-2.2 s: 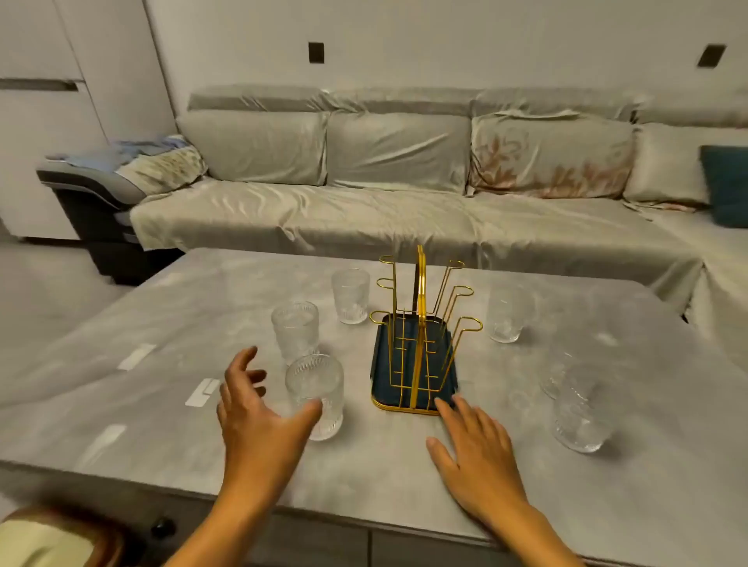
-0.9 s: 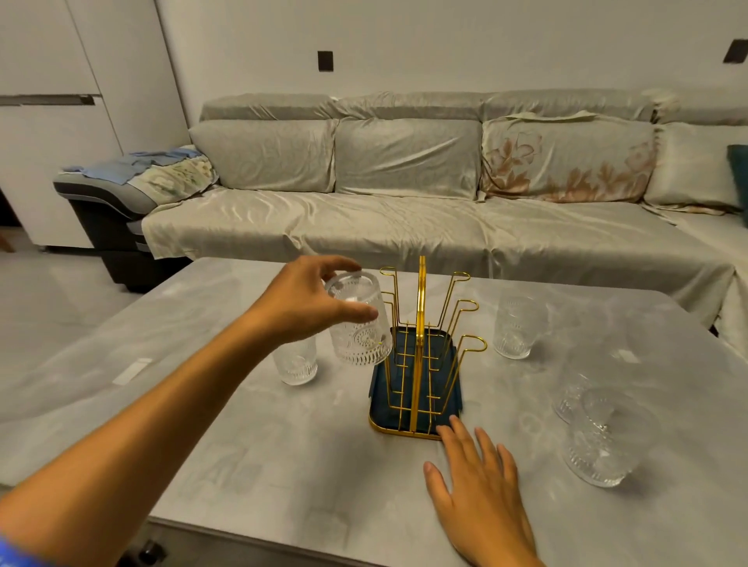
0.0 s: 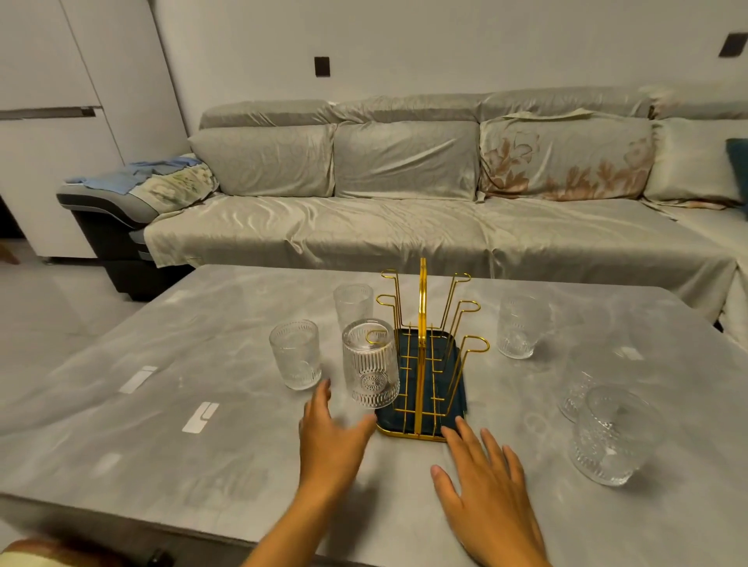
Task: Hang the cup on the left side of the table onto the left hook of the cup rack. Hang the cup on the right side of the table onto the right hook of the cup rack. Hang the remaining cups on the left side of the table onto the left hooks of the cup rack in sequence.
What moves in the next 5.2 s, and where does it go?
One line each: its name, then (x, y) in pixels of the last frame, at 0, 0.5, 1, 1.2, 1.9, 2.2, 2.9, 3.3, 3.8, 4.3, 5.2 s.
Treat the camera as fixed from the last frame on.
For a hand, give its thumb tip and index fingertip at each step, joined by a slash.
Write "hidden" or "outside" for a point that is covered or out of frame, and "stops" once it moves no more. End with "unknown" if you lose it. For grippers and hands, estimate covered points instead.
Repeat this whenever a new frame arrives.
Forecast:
ribbed clear glass cup: (615, 436) (615, 436) (581, 418) (552, 360) (483, 350) (478, 371) stops
ribbed clear glass cup: (297, 354) (297, 354) (297, 354) (297, 354) (297, 354) (297, 354) (297, 354) (297, 354) (296, 353) (289, 339) (364, 278)
left hand: (377, 412)/(329, 373) (417, 451)/(390, 405) (418, 451)/(390, 406) (416, 453)/(390, 405) (415, 453)/(386, 405) (416, 453)/(386, 406) (414, 452)/(387, 405) (405, 467)/(389, 417) (327, 386)/(280, 349) (307, 354)/(272, 337) (370, 271)/(359, 245)
right hand: (432, 459)/(444, 416) (579, 465)/(666, 456) (538, 428)/(593, 383) (547, 344)/(597, 316) (459, 335)/(485, 312) (455, 355)/(477, 332) (480, 395)/(495, 378) (420, 483)/(449, 424) (413, 486)/(439, 422) stops

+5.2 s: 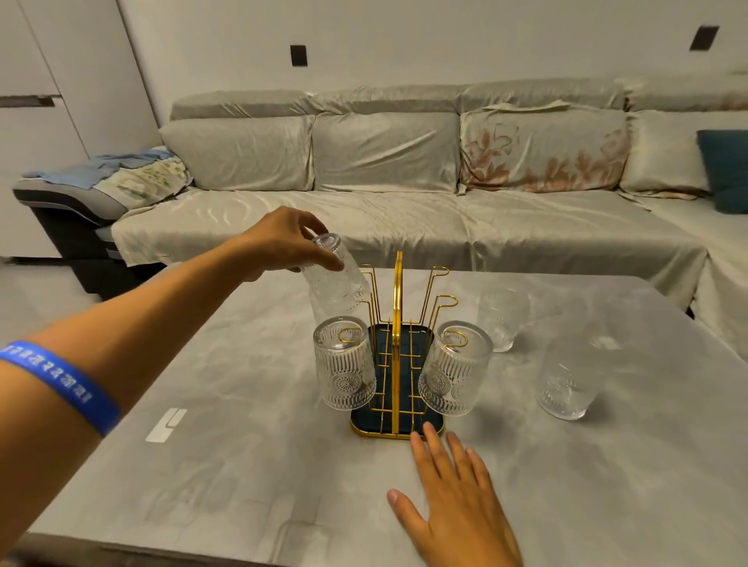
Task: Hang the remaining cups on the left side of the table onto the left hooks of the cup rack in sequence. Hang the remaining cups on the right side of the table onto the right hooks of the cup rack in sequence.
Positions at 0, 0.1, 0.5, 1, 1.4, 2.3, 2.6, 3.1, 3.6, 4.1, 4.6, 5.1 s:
ribbed clear glass cup: (335, 274) (341, 275) (358, 304) (362, 312) (356, 310) stops
ribbed clear glass cup: (327, 306) (327, 306) (327, 306) (327, 306) (327, 306) (314, 288) (305, 241) (357, 243) (367, 269) (369, 280) (360, 277) (360, 277)
left hand: (342, 266)/(331, 239) (348, 270)/(339, 242) (369, 307)/(364, 273) (371, 316)/(364, 283) (318, 268)/(302, 260) (325, 299)/(303, 294) (310, 237)/(283, 218) (370, 239)/(351, 210) (377, 270)/(362, 243) (375, 285)/(367, 259) (316, 258)/(311, 259) (380, 472)/(356, 414)
right hand: (388, 486)/(412, 420) (388, 485)/(411, 420) (394, 495)/(408, 421) (392, 493)/(406, 421) (390, 494)/(405, 419) (385, 477)/(409, 476) (387, 494)/(402, 415) (388, 465)/(411, 471) (393, 462)/(412, 477) (393, 462)/(414, 477) (392, 482)/(410, 422) (525, 441)/(543, 416)

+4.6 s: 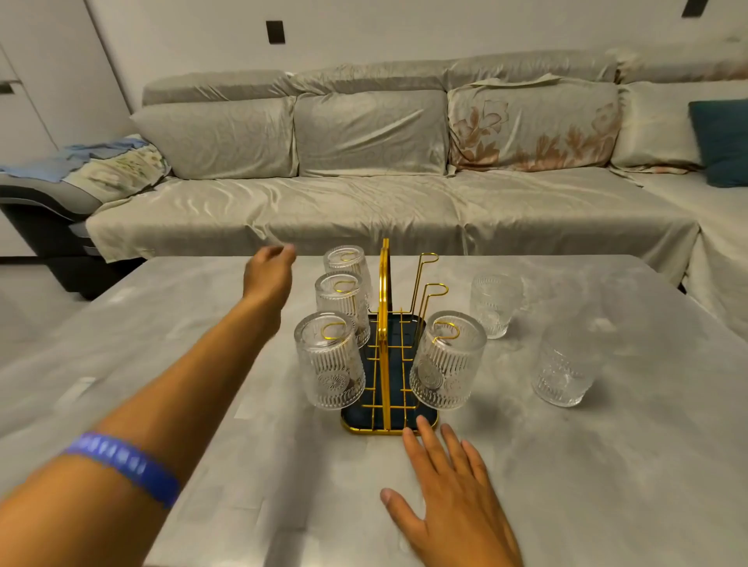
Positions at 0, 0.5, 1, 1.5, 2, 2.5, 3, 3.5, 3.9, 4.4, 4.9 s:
ribbed clear glass cup: (568, 369) (568, 369) (564, 366) (489, 236) (444, 282) (436, 304) stops
ribbed clear glass cup: (496, 305) (496, 305) (496, 305) (496, 305) (496, 305) (496, 305) (496, 305) (498, 304) (493, 234) (426, 243) (424, 270)
left hand: (297, 248)/(291, 249) (372, 473)/(345, 412) (380, 477)/(353, 414) (384, 482)/(355, 414) (388, 484)/(359, 417) (386, 483)/(359, 417) (388, 483)/(361, 417) (394, 477)/(363, 412) stops
right hand: (384, 483)/(402, 418) (521, 434)/(540, 407) (535, 381)/(573, 365) (475, 220)/(503, 187) (423, 280)/(439, 242) (421, 307)/(437, 267) (504, 294)/(526, 287) (470, 320)/(507, 305) (486, 222)/(523, 206) (402, 230)/(427, 211) (406, 266)/(424, 242)

